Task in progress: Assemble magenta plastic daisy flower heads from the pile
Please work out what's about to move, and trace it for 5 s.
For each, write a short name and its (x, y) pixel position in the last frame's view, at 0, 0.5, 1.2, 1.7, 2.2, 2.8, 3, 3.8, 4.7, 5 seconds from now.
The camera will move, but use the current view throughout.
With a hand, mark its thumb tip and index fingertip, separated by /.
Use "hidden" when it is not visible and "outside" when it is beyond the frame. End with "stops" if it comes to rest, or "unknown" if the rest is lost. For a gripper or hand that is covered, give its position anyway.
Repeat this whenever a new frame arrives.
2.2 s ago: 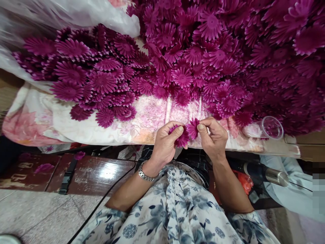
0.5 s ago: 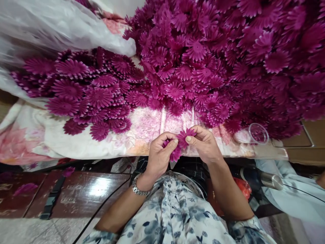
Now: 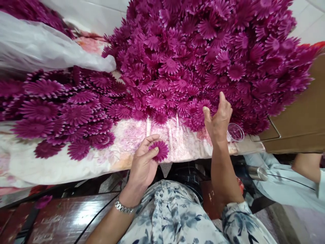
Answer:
magenta plastic daisy petal stack: (159, 150) (168, 147) (167, 148) (168, 148) (166, 147) (166, 147) (164, 147) (162, 148) (166, 145) (166, 151)
left hand: (161, 146)/(156, 137) (174, 147)/(167, 139) (173, 148)/(169, 147) (171, 154)/(173, 144) (167, 146)/(166, 149) (168, 147)/(169, 144) (165, 146)/(166, 145) (163, 146)/(164, 145) (163, 146)/(168, 139) (167, 148)/(164, 149)
right hand: (205, 108)/(214, 97) (169, 150)/(170, 142) (176, 150)/(176, 146) (170, 148)/(171, 149) (205, 122)/(205, 114) (175, 143)/(173, 147) (205, 121)/(203, 120) (212, 114)/(211, 111) (171, 148)/(168, 148) (172, 153)/(170, 150)

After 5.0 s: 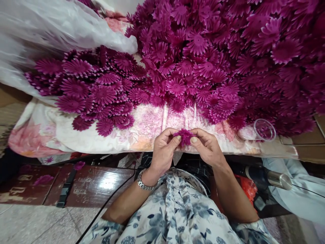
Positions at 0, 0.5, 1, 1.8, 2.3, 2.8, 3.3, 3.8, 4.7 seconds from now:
magenta plastic daisy petal stack: (184, 138) (186, 138) (186, 136) (184, 141) (186, 143) (186, 141) (187, 142) (185, 139) (181, 132)
left hand: (186, 135)/(181, 136) (183, 135)/(182, 134) (182, 140)/(184, 140) (183, 140)/(184, 139) (186, 141)/(184, 143) (185, 143)/(188, 145) (187, 142)/(186, 144) (185, 143)/(188, 146) (179, 133)/(172, 132)
right hand: (190, 140)/(187, 138) (188, 137)/(189, 141) (185, 139)/(190, 145) (186, 144)/(184, 145) (187, 144)/(188, 148) (186, 144)/(188, 146) (190, 144)/(188, 148) (185, 147)/(188, 147) (246, 100)/(250, 92)

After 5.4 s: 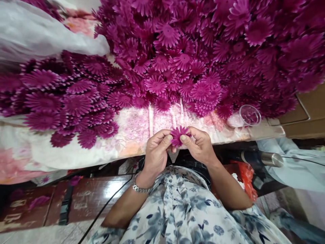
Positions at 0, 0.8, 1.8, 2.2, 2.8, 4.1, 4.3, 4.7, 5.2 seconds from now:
magenta plastic daisy petal stack: (179, 136) (181, 137) (180, 141) (177, 140) (176, 146) (188, 142) (188, 140) (186, 130) (181, 136)
left hand: (175, 135)/(174, 137) (175, 139)/(176, 142) (177, 142)/(178, 143) (175, 141)/(177, 142) (175, 141)/(174, 145) (183, 140)/(186, 134) (180, 136)/(181, 137) (180, 140)/(184, 140) (181, 146)/(182, 147)
right hand: (180, 137)/(181, 142) (181, 139)/(184, 143) (179, 142)/(179, 146) (178, 145)/(179, 145) (181, 147)/(181, 150) (196, 134)/(193, 138) (195, 131)/(191, 131) (184, 138)/(186, 145) (182, 138)/(182, 141)

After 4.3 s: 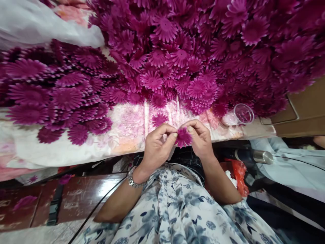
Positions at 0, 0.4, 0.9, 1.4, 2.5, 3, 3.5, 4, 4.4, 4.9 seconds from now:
magenta plastic daisy petal stack: (183, 137) (182, 127) (176, 133) (175, 140) (170, 142) (173, 142) (172, 143) (173, 143) (170, 145) (183, 134)
left hand: (175, 132)/(176, 134) (175, 137)/(179, 136) (176, 143)/(177, 143) (173, 141)/(175, 141) (169, 142)/(168, 145) (171, 145)/(173, 147) (170, 144)/(171, 146) (172, 149)/(172, 146) (164, 143)/(166, 145) (148, 131)/(145, 134)
right hand: (190, 128)/(187, 128) (179, 135)/(181, 141) (178, 135)/(177, 138) (173, 143)/(177, 146) (173, 146)/(172, 146) (175, 143)/(175, 147) (176, 142)/(175, 147) (176, 142)/(175, 147) (175, 144)/(173, 150) (190, 135)/(190, 140)

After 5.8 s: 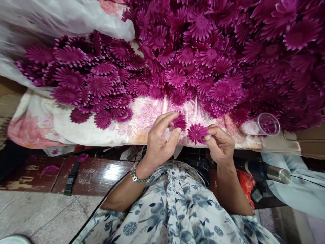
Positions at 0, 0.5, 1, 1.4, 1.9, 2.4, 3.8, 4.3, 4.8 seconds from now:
magenta plastic daisy petal stack: (197, 134) (198, 137) (195, 138) (192, 139) (194, 121) (174, 120) hidden hidden hidden
left hand: (182, 131)/(183, 117) (191, 138)/(189, 142) (186, 141)/(189, 134) (191, 145)/(190, 145) (177, 137)/(175, 141) (167, 122)/(175, 115) (187, 132)/(192, 132) (182, 136)/(189, 136) (180, 137)/(187, 138)
right hand: (206, 136)/(202, 139) (192, 144)/(194, 138) (195, 138)/(198, 148) (193, 140)/(198, 152) (195, 125)/(194, 127) (181, 120)/(173, 116) (224, 80)/(220, 81) (215, 102)/(227, 80) (216, 90)/(212, 87)

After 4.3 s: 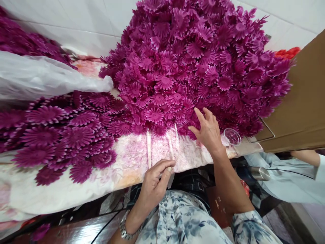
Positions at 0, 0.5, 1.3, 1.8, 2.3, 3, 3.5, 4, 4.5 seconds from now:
dark magenta daisy petal stack: hidden hidden hidden hidden hidden (132, 157) (168, 150) hidden hidden
left hand: (170, 168)/(176, 165) (168, 169)/(175, 167) (153, 183)/(162, 179) (82, 187)/(91, 176) (86, 138)/(71, 125) (113, 141)/(134, 149) (161, 142)/(172, 143) (156, 142)/(160, 126) (144, 149)/(150, 134)
right hand: (191, 127)/(195, 110) (190, 116)/(186, 113) (190, 127)/(189, 124) (192, 134)/(192, 127) (188, 146)/(185, 143) (193, 152)/(188, 148) (185, 145)/(176, 137) (164, 165)/(160, 139) (150, 155)/(140, 136)

